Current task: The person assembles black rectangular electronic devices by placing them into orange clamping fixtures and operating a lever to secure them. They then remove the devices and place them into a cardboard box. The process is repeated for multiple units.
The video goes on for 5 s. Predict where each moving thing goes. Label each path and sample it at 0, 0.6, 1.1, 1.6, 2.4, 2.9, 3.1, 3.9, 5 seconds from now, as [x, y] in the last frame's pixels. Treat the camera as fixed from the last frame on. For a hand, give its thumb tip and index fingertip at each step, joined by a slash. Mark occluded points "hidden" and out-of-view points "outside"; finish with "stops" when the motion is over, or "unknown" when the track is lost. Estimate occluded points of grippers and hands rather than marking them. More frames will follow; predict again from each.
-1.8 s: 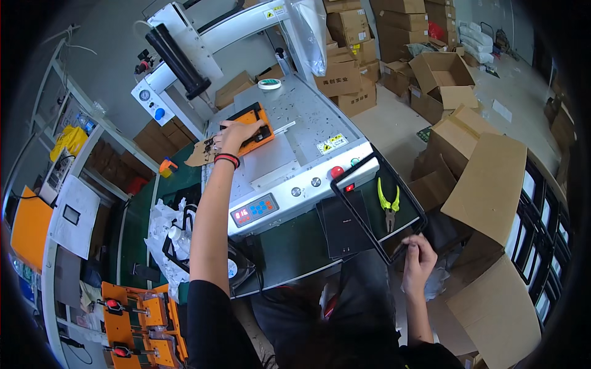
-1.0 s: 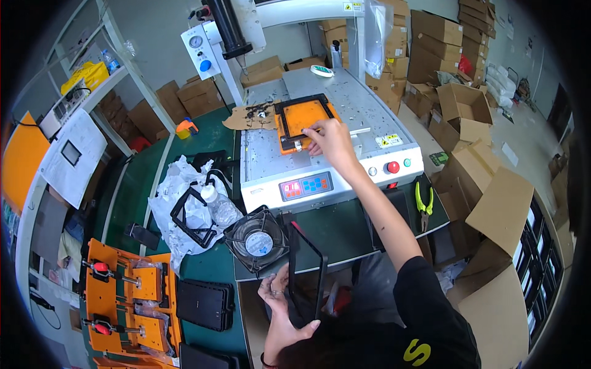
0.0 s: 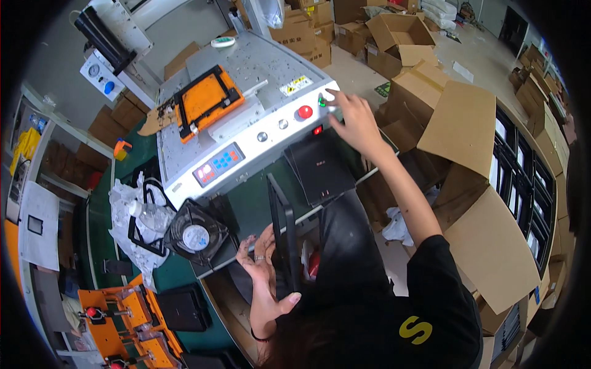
black rectangular plastic frame: [284, 235] [312, 255] [282, 268] [267, 250] [270, 236] [271, 234] [277, 242] outside outside
black back panel with logo: [319, 167] [319, 167] [319, 167] [321, 170] [268, 231] [265, 233] [269, 243] outside outside
left hand: [303, 292]/[248, 235] [246, 288]/[320, 263] [251, 277]/[304, 237] [230, 272]/[269, 223] [237, 266]/[271, 205] [240, 262]/[277, 203] [237, 263]/[273, 213] outside unknown
right hand: [332, 116]/[331, 92] [353, 220]/[260, 218] [311, 207]/[333, 160] [326, 197]/[348, 151] [292, 281]/[287, 229] [284, 281]/[279, 233] [294, 255]/[306, 201] outside outside

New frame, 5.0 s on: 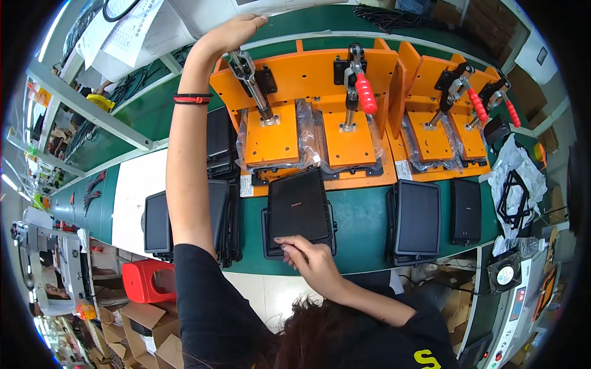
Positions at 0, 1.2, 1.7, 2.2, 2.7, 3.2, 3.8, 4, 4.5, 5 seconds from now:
black rectangular plastic frame: [298, 210] [278, 165] [274, 167] [273, 157] [276, 166] [276, 166] [276, 166] [276, 166] hidden hidden
black back panel with logo: [298, 208] [274, 170] hidden hidden hidden hidden hidden hidden hidden hidden
assembled black tablet casing: [275, 172] hidden [274, 178] [275, 176] [311, 236] [367, 247] [400, 269] [471, 241] [483, 205] [468, 214]
red-handled toggle clamp lever: [235, 46] [233, 34] [233, 34] [233, 34] [233, 34] [246, 73] [277, 121] stops
left hand: [267, 18]/[262, 18] [242, 135]/[243, 145] [233, 128]/[247, 129] [232, 112]/[242, 106] [203, 95]/[200, 110] [287, 73]/[290, 71] [372, 235]/[371, 212] [473, 196]/[465, 182] [479, 133]/[481, 163] [470, 173]/[465, 165]
right hand: [289, 248]/[280, 240] [274, 188]/[286, 167] [273, 173]/[270, 178] [268, 178]/[260, 186] [315, 271]/[305, 274] [369, 296]/[356, 300] [398, 303]/[390, 299] [454, 273]/[445, 273] [472, 238]/[486, 228] [460, 241]/[470, 229]

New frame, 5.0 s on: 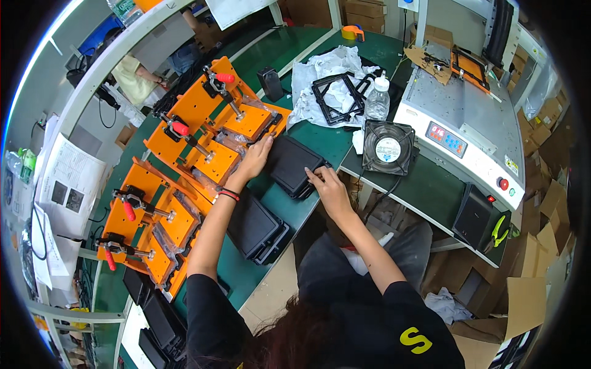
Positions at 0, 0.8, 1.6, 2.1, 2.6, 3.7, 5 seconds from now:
black rectangular plastic frame: hidden hidden hidden hidden [504, 368] [408, 198] [426, 182]
assembled black tablet casing: [293, 164] [307, 163] [308, 158] stops
left hand: [268, 139]/[270, 136] [276, 134]/[269, 132] [278, 135]/[270, 123] [429, 223]/[436, 215] [458, 218]/[461, 218] [369, 186]/[376, 184] [429, 178]/[430, 180]
right hand: [317, 184]/[308, 170] [284, 197]/[304, 152] [290, 196]/[307, 149] unknown

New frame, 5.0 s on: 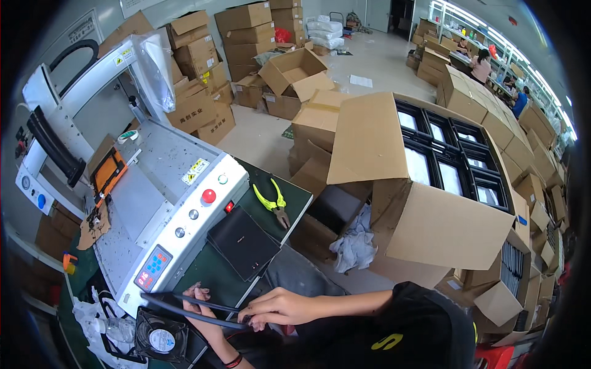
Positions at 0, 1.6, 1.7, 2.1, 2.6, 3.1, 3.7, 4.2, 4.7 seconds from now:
black rectangular plastic frame: [109, 173] [109, 173] [109, 173] [109, 173] [109, 173] [109, 173] [109, 173] [117, 190] [114, 191]
black rectangular plastic frame: [194, 310] [203, 294] [205, 293] [205, 294] [210, 292] [243, 160] [253, 161] [250, 168] [207, 153]
left hand: [196, 290]/[199, 287] [199, 284]/[202, 281] [198, 284]/[202, 281] [199, 284]/[202, 281] [198, 288]/[201, 284] [88, 210]/[91, 218] [84, 201]/[91, 216] [110, 182]/[84, 206] [122, 172]/[92, 196]
right hand: [255, 319]/[239, 317] [269, 294]/[264, 294] [268, 294]/[263, 294] [262, 299]/[261, 301] [265, 298]/[263, 301] [308, 206]/[296, 206] [305, 196]/[297, 205] [298, 203]/[291, 209] [260, 192]/[250, 188]

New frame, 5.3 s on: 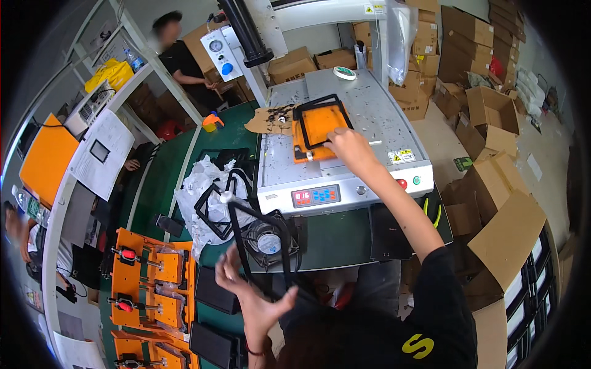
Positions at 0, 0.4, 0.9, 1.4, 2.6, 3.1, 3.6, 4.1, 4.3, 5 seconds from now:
black rectangular plastic frame: [260, 251] [262, 266] [288, 264] [373, 242] [318, 267] [332, 252] [336, 251] [357, 270] [358, 261] [262, 302]
black back panel with logo: [390, 232] [390, 232] [390, 232] [390, 232] [397, 235] [347, 248] [340, 250] [357, 270] [359, 261] [263, 301]
left hand: [294, 284]/[220, 253] [290, 300]/[231, 263] [306, 308]/[252, 258] [372, 279]/[344, 229] [281, 277]/[330, 241] [315, 269]/[348, 238] [321, 270]/[356, 240] [339, 262]/[361, 253] [339, 264]/[342, 252] [249, 316]/[230, 303]
right hand: [329, 143]/[334, 139] [323, 152]/[330, 145] [408, 174]/[424, 157] [408, 221]/[411, 183] [391, 262]/[411, 235] [353, 292]/[358, 254] [342, 292]/[351, 256] [378, 262]/[377, 249] [379, 260]/[377, 252] [260, 285]/[253, 272]

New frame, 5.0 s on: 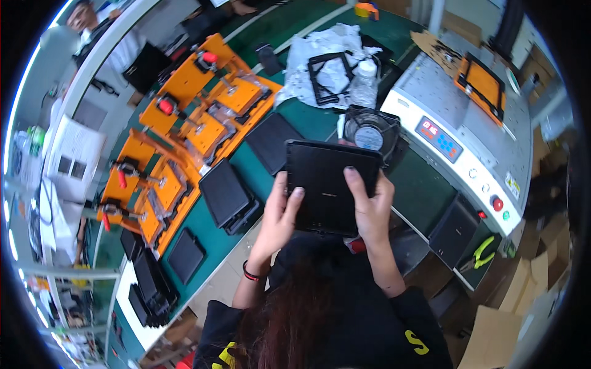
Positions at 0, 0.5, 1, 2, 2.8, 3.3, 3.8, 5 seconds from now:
black rectangular plastic frame: [331, 188] [246, 128] [299, 104] [289, 111] [257, 103] [252, 100] [248, 105] [255, 99]
black back panel with logo: [331, 188] [240, 125] [290, 100] [281, 106] [259, 97] [253, 100] [246, 107] [257, 96]
left hand: [301, 192]/[290, 166] [225, 140]/[227, 134] [217, 18]/[208, 8] [255, 111]/[253, 110] [246, 111]/[246, 108] [240, 115]/[234, 114] [221, 109]/[225, 110] [214, 91]/[238, 85]
right hand: [349, 171]/[349, 153] [260, 168]/[252, 145] [300, 127]/[293, 128] [290, 132]/[283, 134] [257, 113]/[257, 120] [251, 113]/[253, 117] [249, 104]/[251, 109] [268, 95]/[268, 102]

